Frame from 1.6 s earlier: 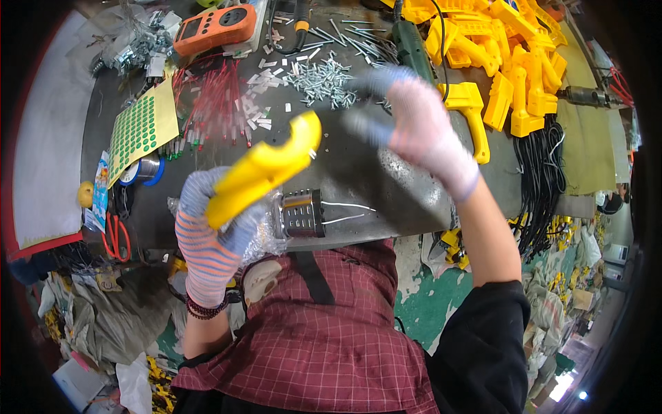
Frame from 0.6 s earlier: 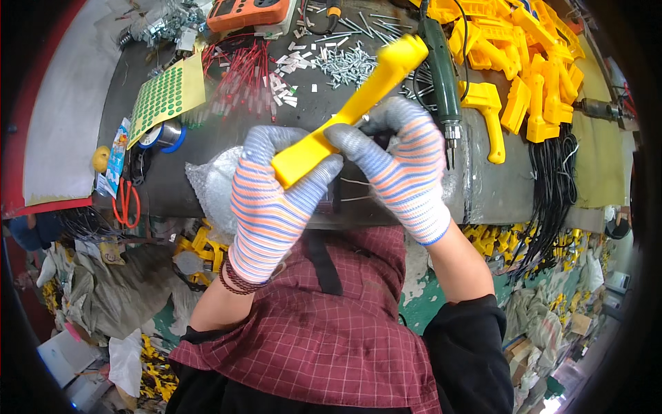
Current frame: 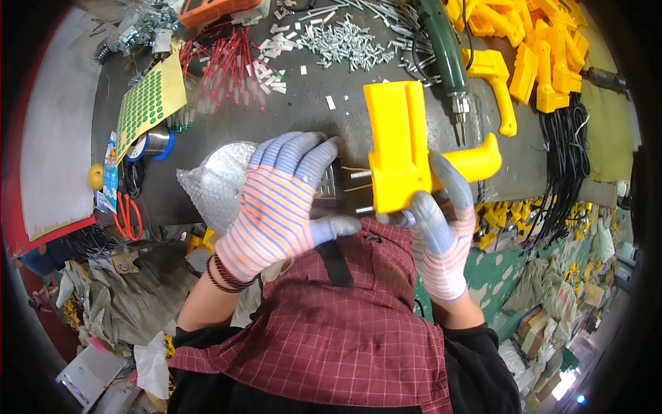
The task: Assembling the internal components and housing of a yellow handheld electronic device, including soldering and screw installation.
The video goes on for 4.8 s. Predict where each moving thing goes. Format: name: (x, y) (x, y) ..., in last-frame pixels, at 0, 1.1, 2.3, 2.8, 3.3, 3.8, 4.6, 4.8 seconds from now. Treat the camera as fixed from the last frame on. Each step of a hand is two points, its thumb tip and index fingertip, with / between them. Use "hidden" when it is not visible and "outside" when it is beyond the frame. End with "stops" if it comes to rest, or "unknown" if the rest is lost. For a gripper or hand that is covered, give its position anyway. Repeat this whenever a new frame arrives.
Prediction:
yellow plastic handle housing half: (414, 166) (381, 166) stops
dark green electric screwdriver: (445, 52) (445, 52) (502, 187) (491, 185) (482, 180) (482, 180) (485, 186) (484, 187)
left hand: (351, 225)/(333, 145) (347, 210)/(337, 152) (338, 210)/(330, 151) (343, 213)/(330, 151) (344, 212)/(333, 149) (339, 213)/(338, 156) (345, 213)/(336, 158) (346, 213)/(336, 156)
right hand: (417, 206)/(425, 159) (389, 230)/(387, 175) (562, 172)/(538, 139) (543, 172)/(523, 144) (530, 160)/(512, 135) (533, 164)/(514, 135) (541, 179)/(528, 151) (540, 177)/(528, 151)

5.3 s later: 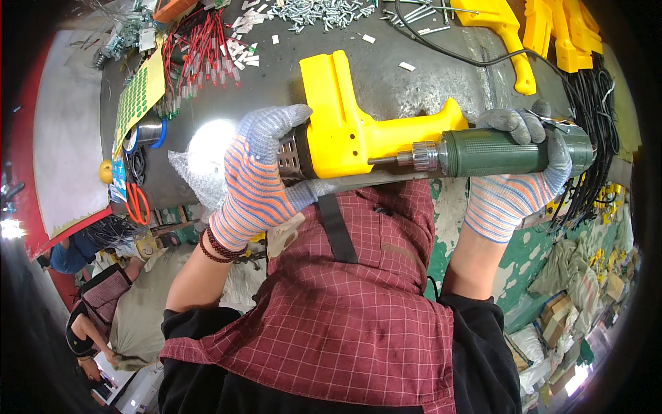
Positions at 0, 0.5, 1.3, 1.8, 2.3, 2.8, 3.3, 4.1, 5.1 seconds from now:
yellow plastic handle housing half: (357, 132) (359, 135) (357, 133) (348, 131) (348, 130) (349, 125) (352, 136) (325, 166) (336, 135)
metal heater head with bubble wrap: (225, 162) (226, 161) (223, 162) (220, 165) (210, 168) (215, 165) (208, 174) (221, 192) (249, 169)
dark green electric screwdriver: (490, 152) (494, 115) (489, 109) (482, 94) (495, 144) (492, 139) (546, 125) (455, 49) (455, 49)
left hand: (330, 186)/(299, 115) (333, 189)/(303, 117) (331, 186)/(318, 104) (337, 190)/(307, 94) (317, 192)/(285, 119) (316, 189)/(290, 119) (306, 210)/(270, 126) (213, 186)/(241, 148) (359, 203)/(369, 185)
right hand: (561, 143)/(546, 112) (565, 99)/(548, 74) (553, 89)/(538, 75) (545, 71)/(525, 44) (579, 137)/(551, 93) (553, 118)/(539, 94) (606, 96)/(571, 58) (381, 155)/(401, 113) (374, 130)/(356, 119)

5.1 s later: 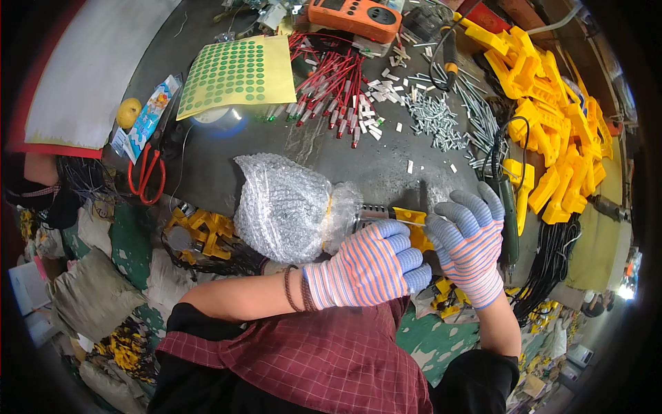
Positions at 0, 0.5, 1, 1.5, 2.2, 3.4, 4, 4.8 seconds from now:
yellow plastic handle housing half: (414, 228) (409, 242) stops
metal heater head with bubble wrap: (305, 210) (306, 212) (306, 212) (306, 212) (306, 212) (306, 212) (306, 212) (285, 206)
yellow sheet of green dot stickers: (236, 75) (235, 51) (235, 55) (235, 60) (235, 68) stops
green indicator light with wires: hidden hidden hidden (474, 162) (452, 243) hidden hidden (417, 240)
red indicator light with wires: hidden hidden hidden hidden hidden (392, 182) (392, 182) (441, 226)
left hand: (408, 279)/(421, 270) (260, 97)/(264, 75) unknown
right hand: (438, 235)/(435, 225) (375, 191)/(363, 169) (303, 101)/(283, 89) (487, 170)/(486, 167) (458, 254)/(462, 245) (430, 247)/(436, 234) (425, 234)/(429, 226) (436, 260)/(435, 240)

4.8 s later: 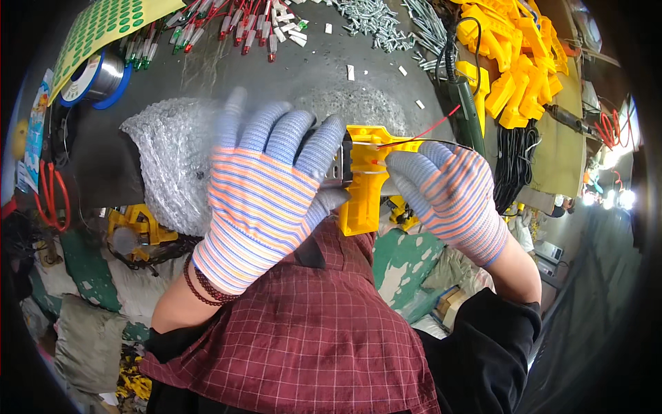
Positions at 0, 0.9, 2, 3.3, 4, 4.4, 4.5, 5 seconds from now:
yellow plastic handle housing half: (368, 171) (370, 165) (370, 169) (388, 166) stops
red indicator light with wires: (405, 142) (406, 141) (405, 111) (410, 151) (399, 129) (396, 127) (398, 128) (391, 140)
left hand: (339, 202)/(331, 124) (340, 198)/(336, 125) (336, 197)/(332, 122) (382, 163)/(388, 146) (363, 144)/(370, 128) (356, 149)/(361, 134) (358, 149)/(361, 133) (362, 162)/(366, 150)
right hand: (408, 183)/(402, 160) (385, 173)/(395, 139) (382, 140)/(386, 128) (484, 161)/(477, 157) (391, 164)/(399, 143) (387, 156)/(396, 143) (388, 158)/(396, 145) (411, 162)/(422, 149)

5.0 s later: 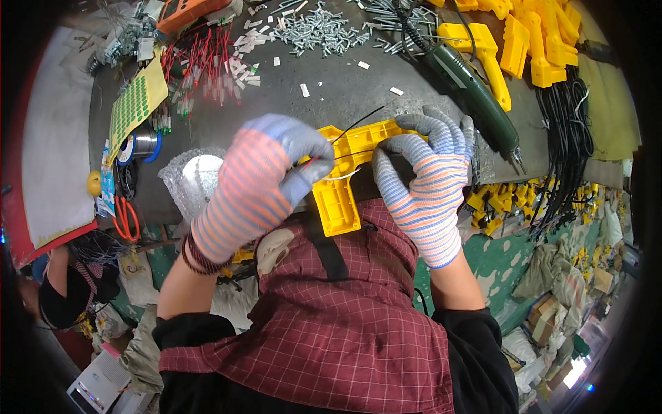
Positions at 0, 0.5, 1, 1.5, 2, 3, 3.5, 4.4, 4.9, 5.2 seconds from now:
red indicator light with wires: (336, 141) (321, 159) (338, 136) (306, 136) (306, 135) (321, 152) (329, 146) (328, 151) (323, 145) (323, 144)
left hand: (318, 169)/(316, 157) (307, 173)/(296, 156) (301, 151)/(294, 137) (296, 145)/(294, 139) (296, 145)/(294, 139) (305, 152)/(308, 139) (315, 152)/(313, 133) (311, 151)/(307, 143) (305, 149)/(304, 136) (322, 167)/(319, 154)
right hand: (385, 155)/(392, 139) (331, 177)/(328, 160) (334, 161)/(334, 151) (315, 173)/(312, 158) (311, 172)/(309, 156) (343, 155)/(327, 129) (351, 138)/(328, 117) (334, 149)/(334, 130) (346, 143)/(329, 121) (369, 142)/(344, 119)

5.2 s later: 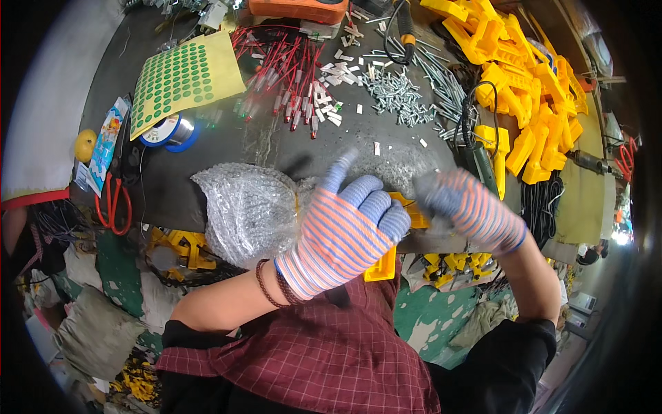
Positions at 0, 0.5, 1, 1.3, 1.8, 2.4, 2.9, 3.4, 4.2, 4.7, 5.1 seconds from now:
metal heater head with bubble wrap: (264, 212) (264, 212) (264, 212) (264, 212) (264, 212) (264, 212) (264, 212) (264, 212) (265, 187) (289, 207) (289, 207)
small white insulating sleeve: hidden hidden (440, 203) (411, 196) (411, 195) (404, 198) (387, 203) (378, 191) (362, 171) stops
bundled black power cord: hidden hidden hidden hidden hidden hidden hidden hidden (539, 204) (585, 223) (494, 253)
left hand: (382, 220)/(386, 211) (385, 220)/(390, 204) (381, 200)/(375, 190) (378, 202)/(375, 195) (379, 204)/(374, 197) (380, 204)/(378, 187) (369, 208)/(364, 189) (364, 204)/(364, 192) (300, 226)/(304, 159) (411, 376)/(444, 353) (406, 296)/(403, 276)
right hand: (423, 211)/(409, 186) (336, 119)/(342, 106) (439, 205)/(437, 194) (417, 201)/(415, 190) (416, 201)/(414, 191) (409, 204)/(403, 193) (397, 215)/(392, 199) (393, 205)/(397, 191) (526, 208)/(534, 209) (597, 216)/(594, 207) (484, 242)/(489, 220)

